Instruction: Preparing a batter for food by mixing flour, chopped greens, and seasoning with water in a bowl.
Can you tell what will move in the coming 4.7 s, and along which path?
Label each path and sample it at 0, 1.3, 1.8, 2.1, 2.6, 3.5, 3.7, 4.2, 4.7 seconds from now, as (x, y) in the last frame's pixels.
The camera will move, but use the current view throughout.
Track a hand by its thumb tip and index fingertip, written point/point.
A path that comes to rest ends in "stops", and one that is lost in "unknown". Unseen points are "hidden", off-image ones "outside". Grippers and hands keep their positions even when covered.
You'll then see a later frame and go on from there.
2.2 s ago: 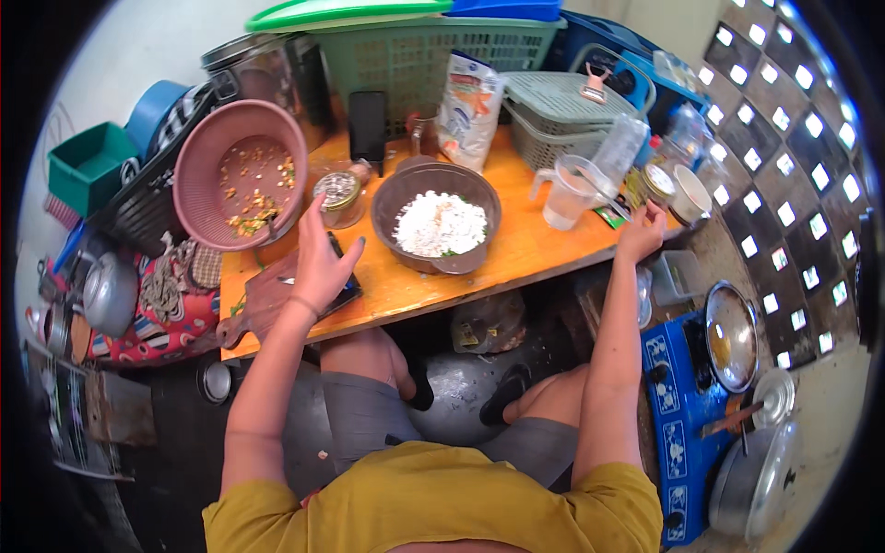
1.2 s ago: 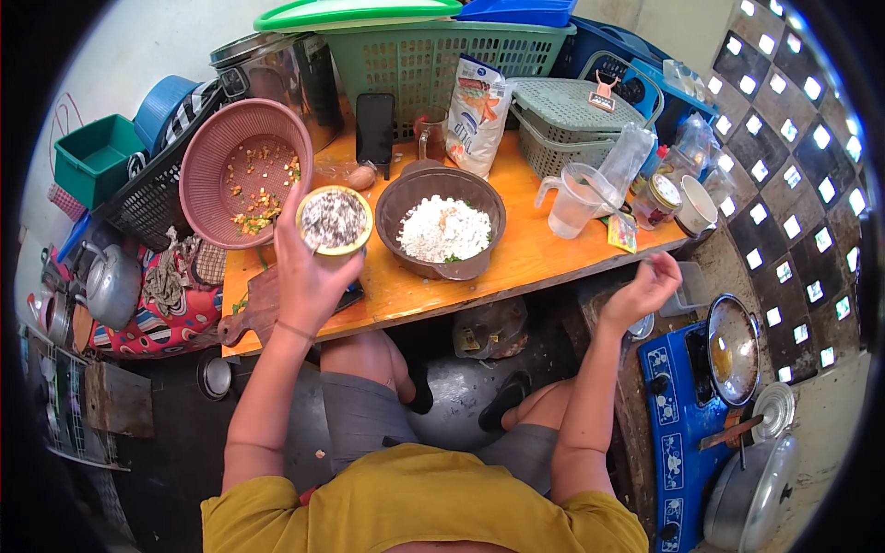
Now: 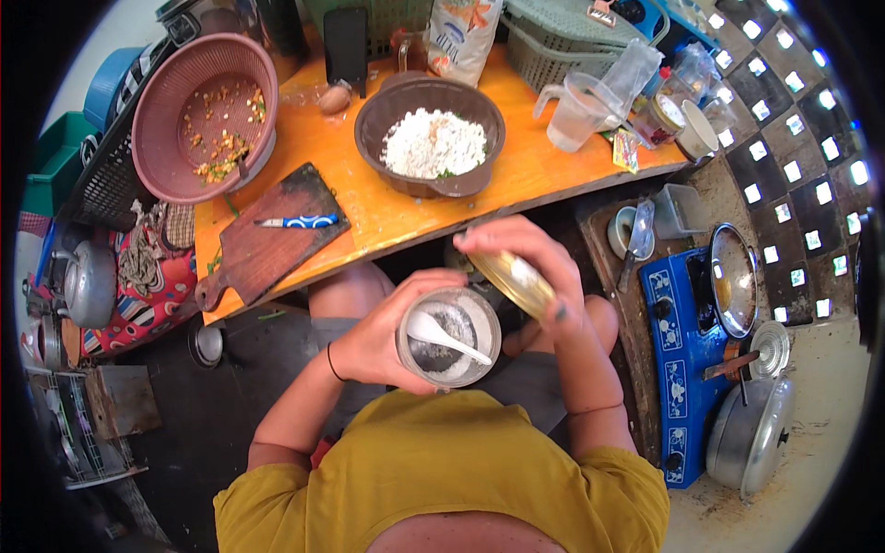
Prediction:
clear salt jar: (448, 339) (431, 302) (404, 315) (403, 329) (437, 344) (377, 289) (307, 193) (331, 139) (336, 133)
patterned gold-rimmed jar lid: (513, 279) (430, 229) (398, 249) (398, 263) (435, 270) (381, 258) (290, 164) (323, 120) (335, 114)
small white spoon: (442, 337) (416, 310) (460, 187) (461, 168) (422, 347) hidden hidden hidden hidden
metal fork: (619, 120) (619, 120) (619, 120) (619, 120) (619, 120) (619, 120) (619, 120) (619, 122) (644, 107)
left hand: (439, 389)/(462, 286) (441, 357)/(421, 244) (413, 361)/(382, 262) (413, 377)/(387, 278) (433, 409)/(440, 286) (406, 311)/(344, 230) (329, 195)/(269, 164) (337, 146)/(304, 126) (481, 91)/(479, 63)
right hand: (556, 309)/(482, 238) (468, 319)/(434, 304) (507, 184)/(492, 172) (495, 160)/(485, 156) (512, 284)/(405, 249) (438, 299)/(452, 206) (599, 164)/(626, 161) (619, 124)/(635, 118) (677, 122)/(664, 117)

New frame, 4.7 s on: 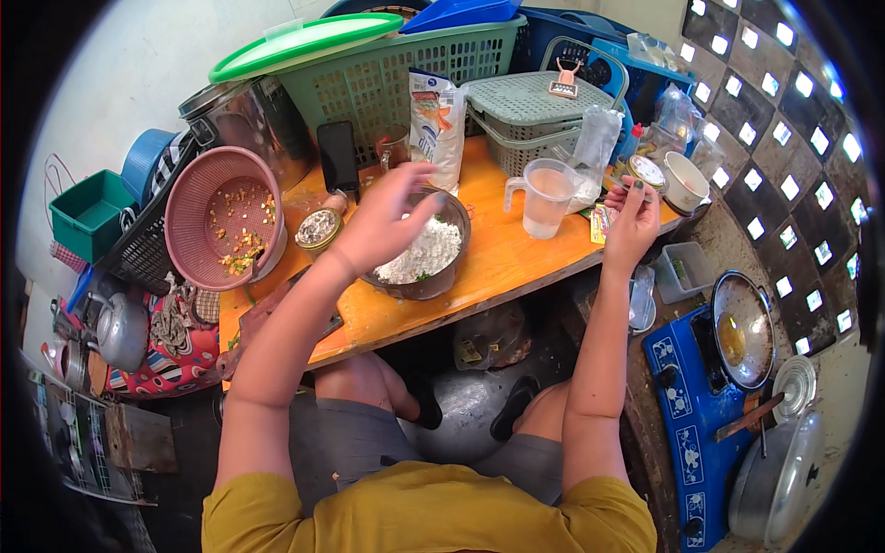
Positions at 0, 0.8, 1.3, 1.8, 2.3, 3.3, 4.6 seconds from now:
clear plastic measuring jug: (546, 199) (541, 193) (418, 163) (315, 237) (346, 241) (357, 239) (360, 243)
metal fork: (600, 177) (645, 177) (526, 164) (472, 226) (473, 223) (458, 245) (453, 231)
left hand: (434, 200)/(434, 172) (520, 167)/(515, 189) (370, 117)/(382, 144) (280, 204)/(288, 227) (321, 210)/(316, 231) (350, 197)/(323, 227) (361, 199)/(330, 227)
right hand: (637, 182)/(626, 180) (684, 194)/(673, 190) (583, 158)/(570, 159) (489, 192)/(489, 206) (502, 187)/(499, 197) (469, 207)/(476, 211) (466, 205)/(467, 214)

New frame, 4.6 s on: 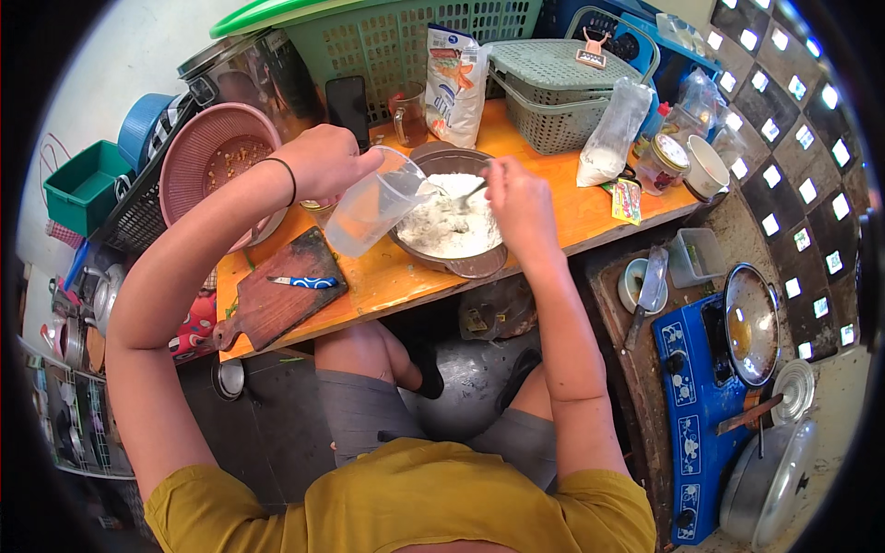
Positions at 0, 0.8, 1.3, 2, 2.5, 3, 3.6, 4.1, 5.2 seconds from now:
clear plastic measuring jug: (373, 202) (367, 204) (365, 205) (364, 208) (368, 202) (338, 200) (323, 214) (326, 217) (313, 206)
metal fork: (473, 194) (454, 204) (485, 197) (464, 211) (493, 213) (500, 205) stops
left hand: (376, 154)/(340, 184) (369, 153)/(336, 186) (368, 155)/(337, 186) (370, 159)/(335, 184) (368, 152)/(332, 186) (299, 167)/(311, 192) (275, 187)/(291, 208) (280, 187)/(294, 209) (258, 186)/(276, 191)
right hand: (490, 167)/(489, 177) (475, 174)/(469, 185) (506, 158)/(504, 177) (479, 170)/(480, 190) (508, 174)/(513, 187) (661, 301)/(654, 296) (679, 364)/(664, 354) (679, 357)/(674, 377) (671, 356)/(681, 374)

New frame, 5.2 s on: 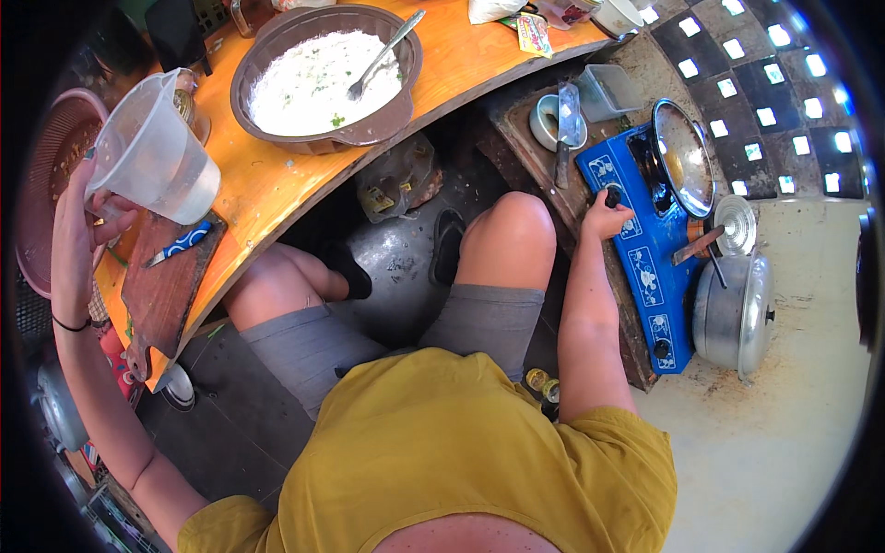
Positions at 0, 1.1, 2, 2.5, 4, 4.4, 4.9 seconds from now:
clear plastic measuring jug: (156, 152) (186, 136) (195, 117) (208, 111) (217, 48) (218, 55) (219, 58)
metal fork: (384, 55) (383, 60) (324, 48) (367, 53) (341, 50) (330, 33) (345, 15)
left hand: (89, 169)/(113, 161) (135, 113)/(154, 149) (209, 60)/(157, 117) (219, 55)/(165, 106) (180, 51)/(191, 78) (189, 70)/(203, 87) (239, 135)/(235, 142)
right hand: (604, 191)/(619, 208) (416, 30)/(417, 22) (340, 21)/(341, 43) (367, 12)/(370, 36) (376, 15)/(374, 31) (357, 9)/(352, 20) (342, 8)/(351, 8)

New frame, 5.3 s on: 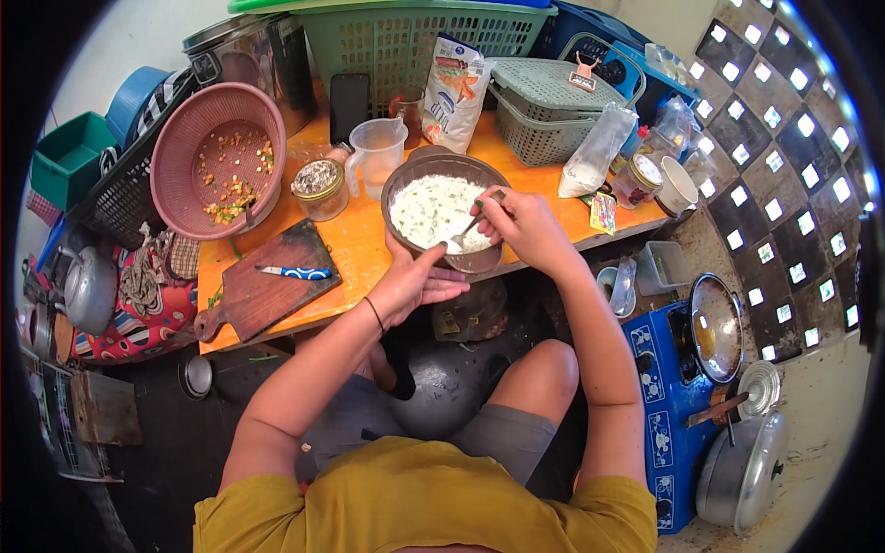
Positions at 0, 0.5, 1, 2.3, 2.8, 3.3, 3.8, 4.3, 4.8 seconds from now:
metal fork: (470, 225) (507, 236) (538, 325) (607, 323) (583, 329) (595, 301) (606, 312) (564, 341) (568, 341)
brown mixing bowl: (444, 210) (462, 225) (536, 329) (566, 316) (568, 313) (569, 318) (565, 321) (565, 318) (568, 329)
left hand: (439, 242)/(419, 234) (437, 260)/(453, 254) (500, 354)/(513, 351) (533, 339)/(536, 325) (537, 336)/(541, 326) (533, 340)/(532, 322) (529, 340)/(522, 304) (532, 340)/(536, 327) (538, 346)/(545, 334)
right hand: (483, 205)/(481, 217) (524, 223)/(520, 221) (564, 314)/(556, 318) (619, 315)/(615, 318) (604, 318)/(594, 324) (619, 303)/(611, 304) (614, 307)/(609, 304) (584, 336)/(574, 339) (588, 332)/(583, 332)

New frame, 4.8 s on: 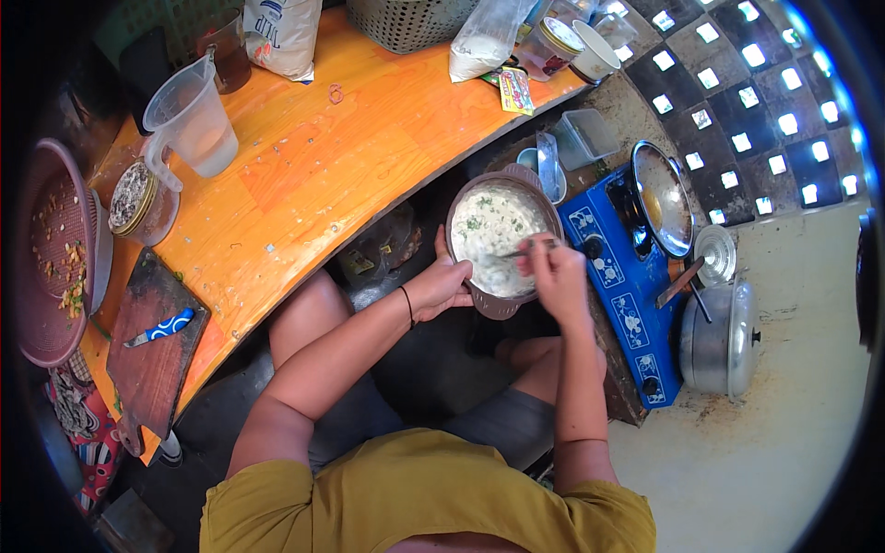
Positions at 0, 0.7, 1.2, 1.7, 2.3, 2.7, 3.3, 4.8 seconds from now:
metal fork: (509, 256) (561, 216) (514, 213) (530, 242) (510, 214) (503, 241) (511, 249) (527, 259)
left hand: (473, 270)/(474, 249) (478, 278)/(484, 254) (479, 275)/(455, 234) (477, 268)/(457, 231) (481, 272)/(442, 233) (485, 275)/(499, 262) (474, 271)/(485, 255) (470, 268)/(467, 240)
right hand: (530, 239)/(523, 240) (584, 207)/(571, 211) (544, 210)/(532, 213) (566, 227)/(552, 231) (545, 213)/(532, 212) (532, 239)/(521, 240) (545, 244)/(531, 244) (548, 246)/(540, 249)

